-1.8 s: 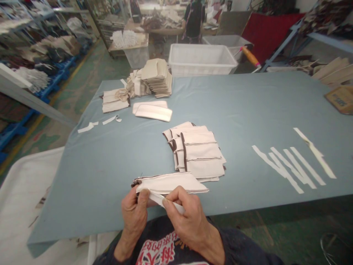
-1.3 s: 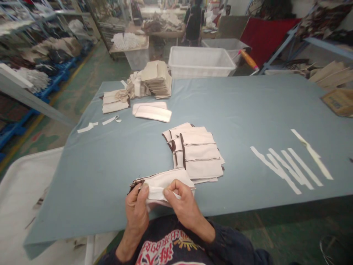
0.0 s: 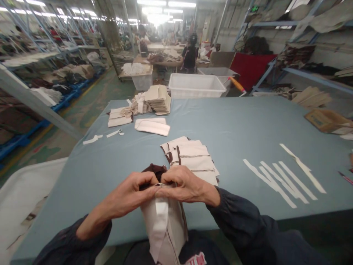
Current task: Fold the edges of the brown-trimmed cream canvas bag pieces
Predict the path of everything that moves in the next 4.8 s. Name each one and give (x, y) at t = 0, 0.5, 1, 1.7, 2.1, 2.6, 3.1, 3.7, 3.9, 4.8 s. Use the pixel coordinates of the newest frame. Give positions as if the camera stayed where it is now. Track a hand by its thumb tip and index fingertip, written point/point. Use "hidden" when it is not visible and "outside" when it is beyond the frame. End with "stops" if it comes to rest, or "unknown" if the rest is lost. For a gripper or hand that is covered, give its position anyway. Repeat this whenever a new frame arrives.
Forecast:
cream canvas bag with brown lining: (164, 217) (165, 224) (169, 229) (166, 219) (167, 205) (167, 193) (158, 175) (161, 194) (160, 198) (153, 206)
left hand: (161, 188)/(150, 198) (163, 192)/(161, 199) (158, 204)/(169, 206) (162, 197)/(152, 214) (164, 187)/(151, 199) (160, 183)/(145, 191) (145, 169)/(142, 171) (161, 171)/(163, 179) (158, 174)/(157, 183) (154, 176)/(151, 188)
right hand: (153, 195)/(173, 192) (172, 193)/(174, 198) (168, 198)/(178, 206) (170, 201)/(168, 204) (166, 188)/(168, 191) (169, 168)/(173, 177) (169, 166)/(168, 169) (169, 168)/(167, 172) (166, 170)/(165, 174) (160, 177)/(158, 170)

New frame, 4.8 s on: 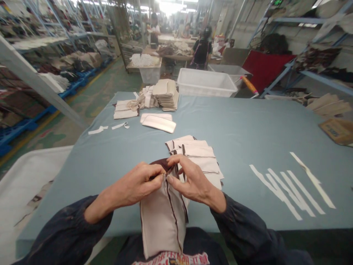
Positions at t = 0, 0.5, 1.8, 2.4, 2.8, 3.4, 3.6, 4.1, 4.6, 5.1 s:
cream canvas bag with brown lining: (163, 210) (154, 210) (157, 206) (157, 202) (157, 200) (155, 205) (154, 207) (157, 215) (158, 218) (161, 224)
left hand: (165, 178)/(160, 190) (160, 177)/(154, 188) (158, 178)/(155, 188) (166, 179)/(158, 190) (166, 180)/(159, 187) (156, 180)/(154, 187) (156, 184)/(155, 191) (160, 195)/(155, 203) (163, 197)/(157, 207) (166, 202)/(165, 208)
right hand: (170, 178)/(169, 170) (164, 181)/(166, 183) (161, 179)/(164, 182) (164, 181)/(169, 183) (165, 174)/(169, 180) (162, 179)/(160, 177) (162, 182)/(162, 183) (163, 192)/(162, 193) (164, 193)/(167, 197) (166, 197)/(170, 198)

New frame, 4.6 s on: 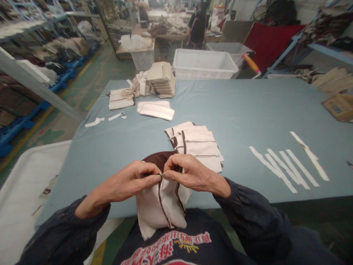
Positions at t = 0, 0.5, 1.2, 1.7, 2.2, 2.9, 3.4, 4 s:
cream canvas bag with brown lining: (160, 197) (163, 201) (164, 208) (163, 208) (168, 208) (166, 207) (163, 213) (168, 220)
left hand: (163, 177)/(158, 187) (166, 181)/(166, 188) (170, 185)/(157, 196) (166, 181)/(161, 185) (171, 185)/(166, 189) (171, 182)/(165, 187) (169, 190)/(164, 193) (172, 203)/(166, 211)
right hand: (164, 174)/(168, 177) (166, 177)/(170, 178) (165, 179)/(171, 184) (172, 183)/(167, 179) (174, 185)/(173, 183) (171, 177)/(173, 183) (174, 183)/(175, 190) (183, 193)/(178, 189)

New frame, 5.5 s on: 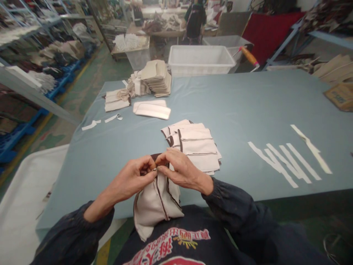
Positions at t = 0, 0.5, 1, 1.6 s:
cream canvas bag with brown lining: (156, 197) (171, 180) (160, 175) (162, 170)
left hand: (157, 172)/(152, 175) (161, 160)/(155, 167) (157, 159)/(152, 168) (155, 159)/(154, 166)
right hand: (159, 168)/(158, 167) (165, 165)/(165, 164) (161, 166)/(164, 167) (163, 161)/(165, 163)

